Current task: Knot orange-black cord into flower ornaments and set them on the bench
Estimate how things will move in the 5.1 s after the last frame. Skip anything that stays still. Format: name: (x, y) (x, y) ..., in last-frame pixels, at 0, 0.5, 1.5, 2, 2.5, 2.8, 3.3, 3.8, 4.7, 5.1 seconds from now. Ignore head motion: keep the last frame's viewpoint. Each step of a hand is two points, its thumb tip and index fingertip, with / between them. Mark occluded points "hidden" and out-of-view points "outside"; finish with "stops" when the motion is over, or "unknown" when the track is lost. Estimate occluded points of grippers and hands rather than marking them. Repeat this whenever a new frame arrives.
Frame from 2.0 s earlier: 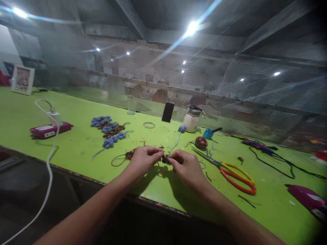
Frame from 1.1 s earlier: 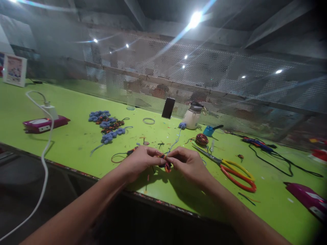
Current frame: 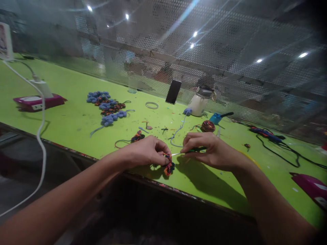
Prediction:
orange-black cord flower ornament: (167, 165) (165, 166) (165, 167) (165, 167) (168, 161) (165, 158) (163, 148) (163, 152) (167, 144) (160, 139)
green-handled crochet hook: (192, 150) (194, 152) (193, 152) (191, 154) (188, 150) (185, 148) (181, 146) (178, 144) (181, 140) (184, 139)
left hand: (168, 163)/(170, 164) (166, 164)/(168, 164) (170, 163)/(168, 162) (170, 164)/(169, 161) (171, 157)/(171, 157) (167, 153)/(169, 152) (168, 150)/(167, 148) (164, 153)/(171, 146) (167, 145)/(166, 144) (163, 139)/(161, 140)
right hand: (186, 156)/(182, 157) (187, 157)/(184, 160) (185, 156)/(184, 159) (187, 159)/(187, 162) (183, 155)/(182, 154) (195, 140)/(194, 137) (171, 152)/(170, 152) (169, 146)/(170, 150) (171, 144)/(172, 148) (174, 140)/(177, 146)

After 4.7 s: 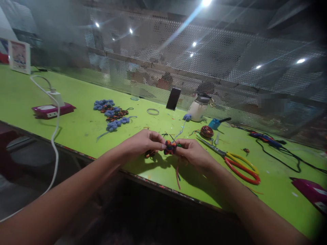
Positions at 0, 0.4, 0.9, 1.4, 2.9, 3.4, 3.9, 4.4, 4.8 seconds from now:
orange-black cord flower ornament: (166, 148) (160, 143) (158, 151) (156, 154) (161, 154) (155, 151) (152, 155) (164, 148) (174, 147)
green-handled crochet hook: (179, 144) (182, 143) (181, 152) (181, 153) (182, 150) (184, 147) (180, 157) (190, 143) (198, 138)
left hand: (167, 149)/(165, 148) (162, 143)/(161, 144) (156, 150)/(157, 151) (151, 141)/(160, 140) (175, 150)/(171, 151) (161, 163)/(162, 169) (164, 157)/(167, 161) (170, 145)/(167, 135) (180, 153)/(182, 143)
right hand: (170, 148)/(171, 152) (173, 144)/(175, 150) (175, 158)/(175, 162) (175, 159)/(174, 164) (172, 152)/(174, 159) (170, 151)/(173, 157) (166, 160)/(167, 167) (178, 145)/(179, 151) (186, 137)/(185, 143)

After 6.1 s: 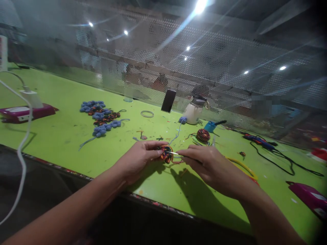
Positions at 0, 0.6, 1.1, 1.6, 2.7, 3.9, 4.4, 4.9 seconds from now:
orange-black cord flower ornament: (166, 154) (166, 153) (165, 153) (165, 153) (163, 150) (165, 152) (164, 151) (171, 150)
green-handled crochet hook: (181, 156) (179, 156) (180, 157) (178, 157) (171, 156) (168, 174) (167, 172) (172, 175)
left hand: (168, 153)/(170, 145) (167, 154)/(171, 145) (165, 156)/(171, 146) (169, 155)/(172, 145) (168, 152)/(170, 140) (170, 149)/(174, 149) (170, 147)/(173, 147) (177, 150)/(180, 150)
right hand: (184, 160)/(176, 161) (184, 161)/(178, 166) (180, 159)/(173, 163) (177, 159)/(170, 160) (166, 158)/(164, 158) (172, 152)/(169, 152) (180, 150)/(178, 154) (171, 134)/(172, 137)

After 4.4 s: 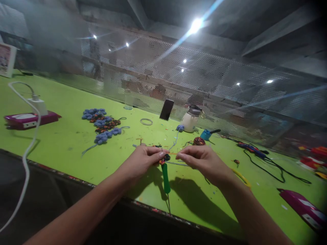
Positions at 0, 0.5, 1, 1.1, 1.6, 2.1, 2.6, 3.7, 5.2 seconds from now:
orange-black cord flower ornament: (163, 158) (169, 157) (166, 159) (166, 159) (163, 154) (165, 158) (169, 165) (167, 157) (162, 157)
green-handled crochet hook: (166, 178) (170, 180) (169, 183) (168, 181) (174, 173) (185, 179) (198, 186) (191, 177) (185, 176)
left hand: (169, 154)/(171, 155) (175, 157)/(177, 158) (172, 161)/(174, 158) (171, 163)/(174, 158) (167, 163)/(174, 151) (167, 168)/(177, 156) (169, 174)/(180, 163) (165, 167)/(175, 159) (162, 168)/(169, 160)
right hand: (178, 157)/(176, 161) (169, 142)/(171, 145) (167, 171)/(176, 182) (164, 175)/(174, 185) (172, 177)/(181, 193) (187, 185)/(190, 195) (199, 188)/(195, 192) (195, 181)/(189, 180) (188, 179)/(183, 180)

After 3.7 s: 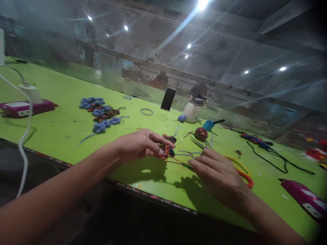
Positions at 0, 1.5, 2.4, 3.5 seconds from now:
orange-black cord flower ornament: (167, 146) (162, 146) (161, 150) (158, 143)
green-handled crochet hook: (191, 166) (185, 165) (185, 163) (205, 177)
left hand: (163, 156)/(175, 148) (161, 157)/(169, 150) (162, 159)/(169, 154) (158, 153)/(164, 146)
right hand: (195, 170)/(189, 170) (188, 168)/(183, 169) (187, 166)/(182, 164) (206, 175)/(200, 174)

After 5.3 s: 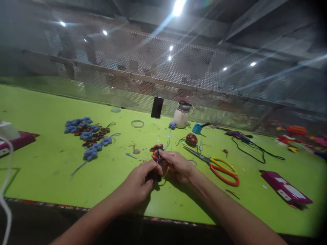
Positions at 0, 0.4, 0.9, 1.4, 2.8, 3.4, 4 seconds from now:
orange-black cord flower ornament: (157, 162) (159, 165) (153, 165) (156, 164) (144, 162) (145, 167) (150, 176)
left hand: (154, 181)/(161, 178) (158, 179)/(159, 165) (162, 166)/(160, 171) (160, 169)/(159, 174) (149, 158)/(150, 156) (147, 161)/(146, 159) (151, 174)/(156, 175)
right hand: (161, 152)/(157, 161) (159, 156)/(156, 155) (158, 157)/(155, 156) (155, 155)/(153, 157) (147, 173)/(147, 172) (150, 177)/(154, 179) (153, 179)/(159, 181)

